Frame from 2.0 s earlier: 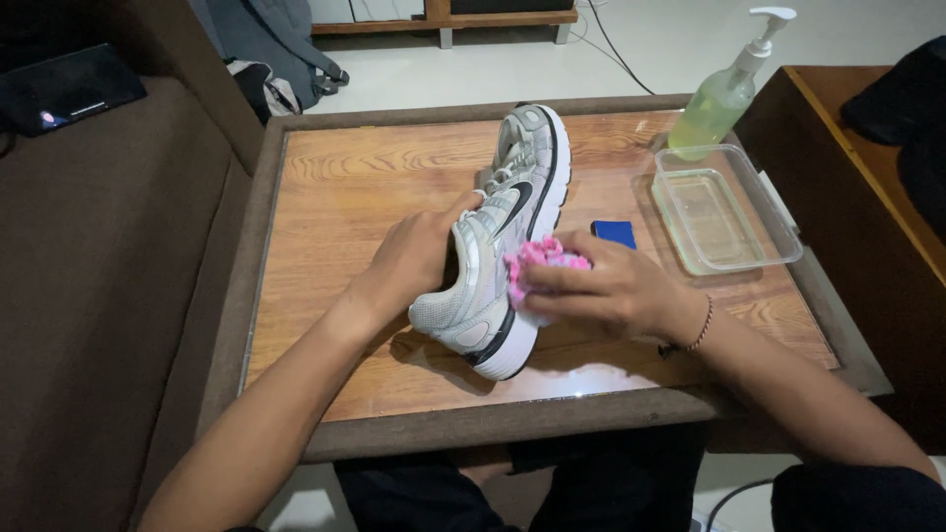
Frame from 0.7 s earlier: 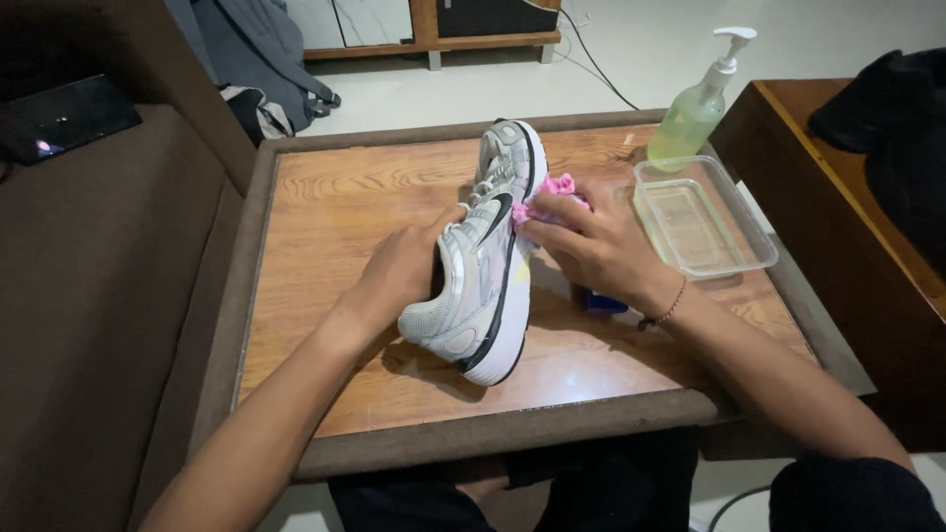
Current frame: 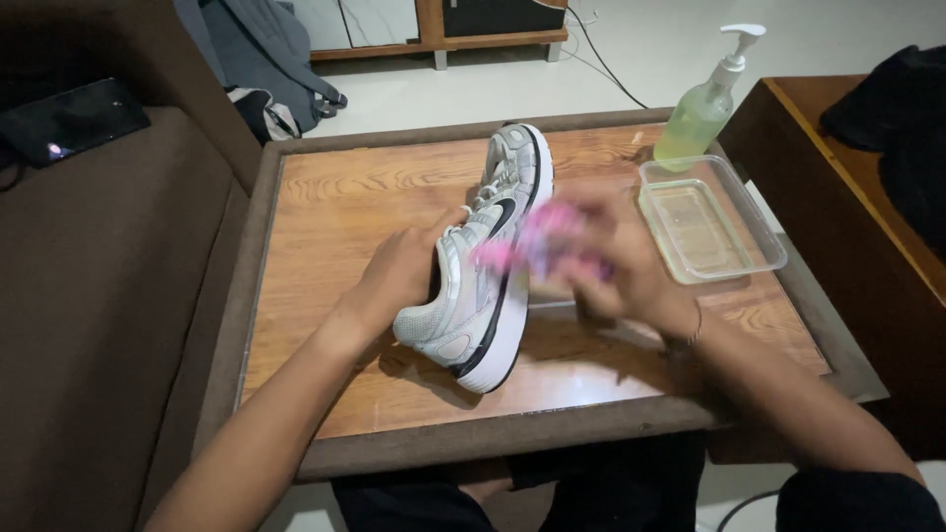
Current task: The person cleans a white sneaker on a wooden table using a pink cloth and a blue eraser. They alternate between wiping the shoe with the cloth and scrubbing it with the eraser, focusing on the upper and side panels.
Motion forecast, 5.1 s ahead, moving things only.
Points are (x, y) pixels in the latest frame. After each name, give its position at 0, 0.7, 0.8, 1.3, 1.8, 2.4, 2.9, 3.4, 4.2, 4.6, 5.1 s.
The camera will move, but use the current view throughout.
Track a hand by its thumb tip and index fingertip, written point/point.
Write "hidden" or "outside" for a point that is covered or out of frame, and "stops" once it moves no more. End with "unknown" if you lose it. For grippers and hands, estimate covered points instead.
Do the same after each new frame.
white and silver sneaker: (482, 262) (484, 265) (485, 266) (486, 264) (484, 264) (486, 263) (486, 263) (487, 256) (481, 254) (506, 264) (525, 261)
pink and blue cloth: (541, 245) (523, 285) (518, 316) (590, 271) (516, 268) (526, 295) (515, 324) (584, 168) (577, 207) (584, 211) (605, 210)
blue eraser block: (601, 268) (601, 268) (601, 268) (601, 268) (601, 268) (601, 268) (601, 268) (601, 268) (601, 268) (601, 268) (566, 257)
left hand: (446, 269)/(468, 222) (431, 273)/(467, 213) (432, 272)/(469, 212) (440, 273)/(475, 223) (438, 275)/(473, 219) (437, 276)/(473, 219) (440, 271)/(470, 214) (457, 267)/(473, 216) (462, 261)/(445, 224) (530, 356)/(491, 297) (515, 335)/(482, 327)
right hand: (558, 271)/(540, 241) (519, 315)/(500, 308) (518, 343)/(502, 341) (575, 278)/(571, 257) (510, 288)/(501, 270) (515, 319)/(506, 300) (515, 350)/(495, 330) (580, 178)/(572, 159) (558, 231)/(557, 207) (575, 220)/(584, 200) (563, 284)/(559, 244)

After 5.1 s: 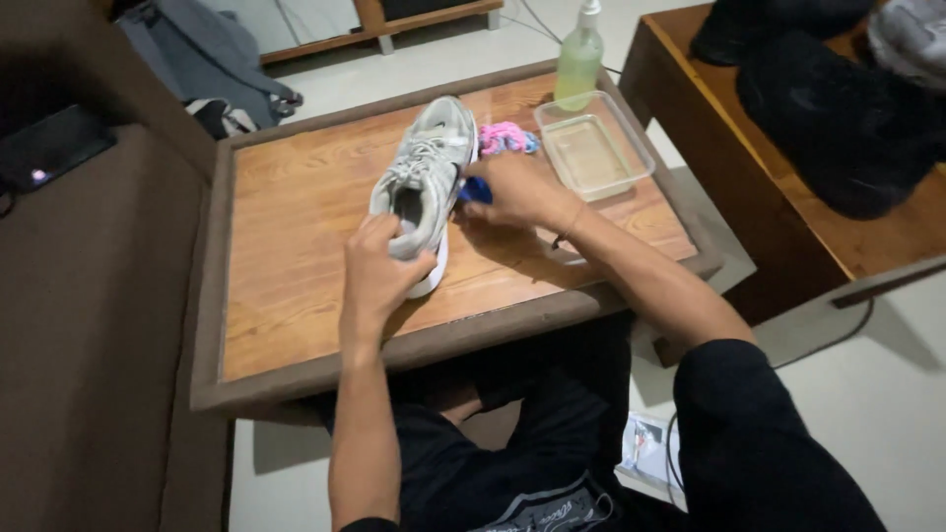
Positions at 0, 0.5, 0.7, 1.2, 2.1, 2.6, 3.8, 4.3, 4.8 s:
white and silver sneaker: (426, 192) (416, 201) (404, 202) (403, 197) (389, 188) (390, 192) (388, 188) stops
blue eraser block: (475, 191) (574, 128) (574, 126) (404, 215) (399, 219) (368, 236) (405, 212) (421, 170) (431, 152)
left hand: (430, 254)/(399, 250) (406, 255)/(378, 262) (392, 256)/(363, 262) (391, 259)/(364, 255) (366, 241)/(350, 242) (355, 228)/(351, 244) (339, 222)/(329, 255) (330, 217)/(324, 251) (331, 220)/(323, 252)
right hand: (469, 211)/(465, 180) (571, 141)/(570, 131) (566, 142)/(569, 119) (395, 240)/(377, 216) (402, 257)/(383, 245) (373, 261)/(350, 265) (413, 241)/(390, 247) (426, 198)/(402, 191) (433, 176)/(411, 164)

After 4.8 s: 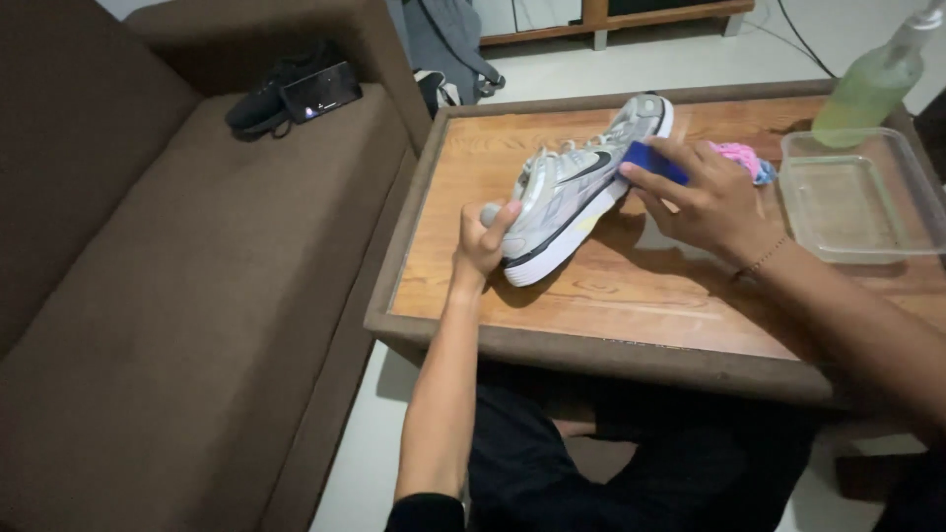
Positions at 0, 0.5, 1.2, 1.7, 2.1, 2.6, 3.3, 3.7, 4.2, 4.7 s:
pink and blue cloth: (738, 163) (738, 163) (738, 163) (738, 163) (707, 155) (694, 118) (593, 194) (569, 237) (570, 232) (566, 226)
blue eraser block: (652, 164) (661, 157) (688, 141) (701, 239) (696, 217) stops
right hand: (640, 189)/(622, 171) (642, 181)/(626, 161) (659, 161)/(636, 145) (674, 222)/(698, 208) (686, 168)/(697, 173) (684, 139)/(672, 122) (582, 219)/(561, 216) (577, 267)/(550, 265) (577, 271)/(559, 262) (575, 267)/(548, 251)

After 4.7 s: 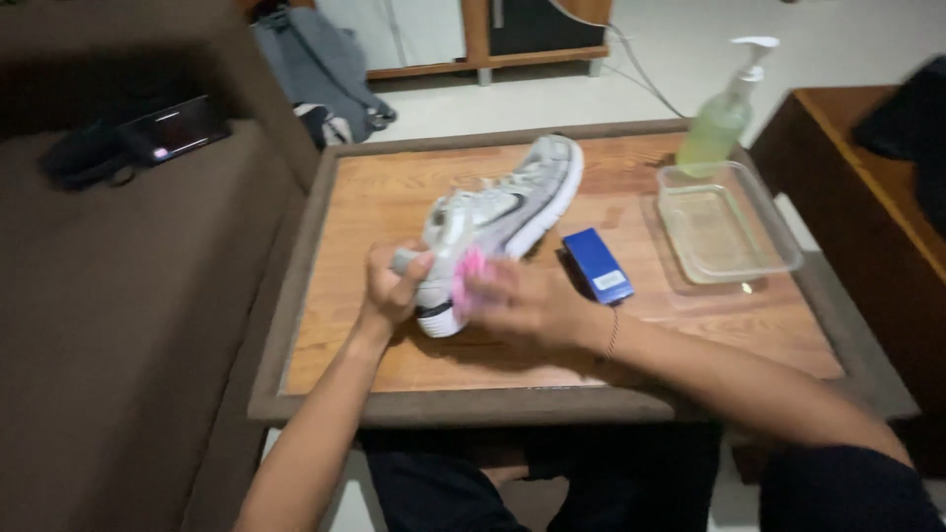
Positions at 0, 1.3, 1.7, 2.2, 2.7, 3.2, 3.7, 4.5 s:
white and silver sneaker: (492, 231) (506, 238) (499, 235) (497, 235) (494, 237) (467, 221) stops
pink and blue cloth: (476, 282) (518, 284) (522, 263) (536, 242) (563, 218) (603, 184) (617, 189) (617, 189)
blue eraser block: (597, 266) (597, 266) (597, 266) (597, 266) (597, 266) (597, 266) (603, 228) (713, 194)
left hand: (431, 255)/(421, 276) (435, 251)/(422, 285) (433, 246)/(419, 280) (433, 247)/(419, 280) (434, 254)/(427, 280) (413, 239)/(403, 278) stops
right hand: (491, 327)/(461, 312) (504, 297)/(518, 294) (507, 267)/(525, 255) (530, 240)/(531, 229) (551, 210)/(557, 201) (602, 209)/(602, 183) (592, 258)/(591, 215) (705, 217)/(702, 185)

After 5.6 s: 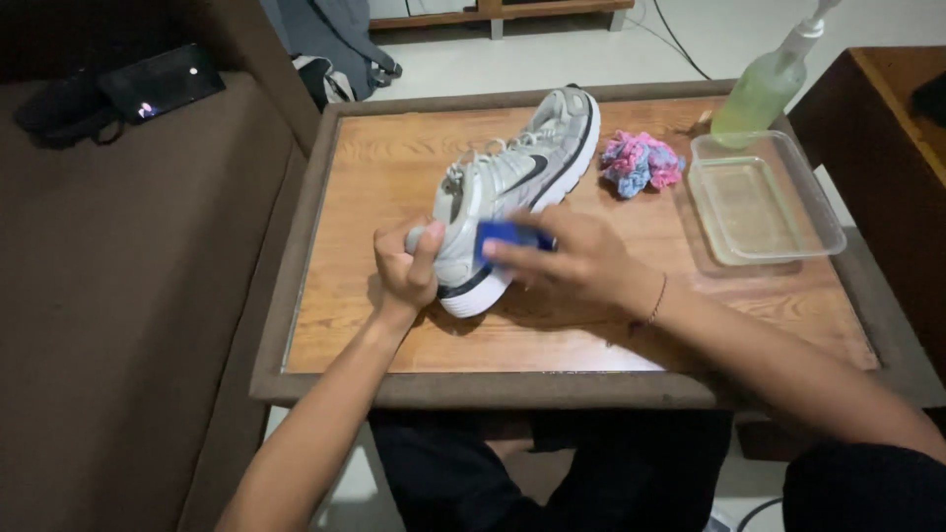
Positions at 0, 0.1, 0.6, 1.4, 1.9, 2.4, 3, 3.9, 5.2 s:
blue eraser block: (511, 242) (495, 267) (504, 275) (560, 248) (618, 205) (622, 164) (746, 109) (829, 163) (572, 220)
right hand: (510, 272)/(491, 255) (502, 282)/(482, 268) (513, 272)/(493, 257) (525, 280)/(510, 261) (531, 241)/(518, 214) (576, 197)/(553, 176) (630, 148)/(620, 119) (747, 190)/(732, 163) (535, 251)/(523, 235)

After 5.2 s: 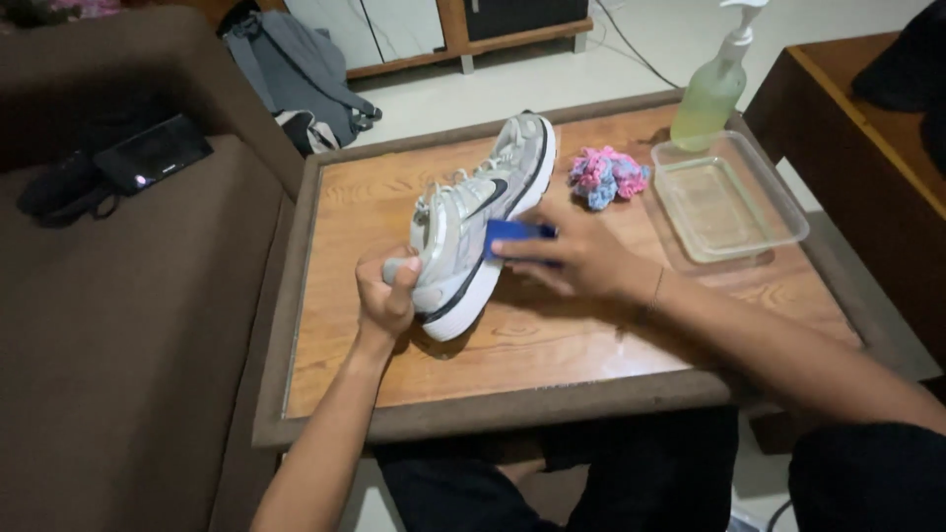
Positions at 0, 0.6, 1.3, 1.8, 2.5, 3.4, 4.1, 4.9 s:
blue eraser block: (517, 239) (549, 162) (568, 143) (512, 228) (478, 283) (477, 294) (503, 250) (521, 215)
right hand: (515, 267)/(501, 254) (539, 186)/(524, 167) (556, 168)/(545, 133) (510, 254)/(489, 232) (483, 316)/(460, 303) (486, 322)/(460, 314) (506, 289)/(477, 271) (509, 252)/(483, 232)

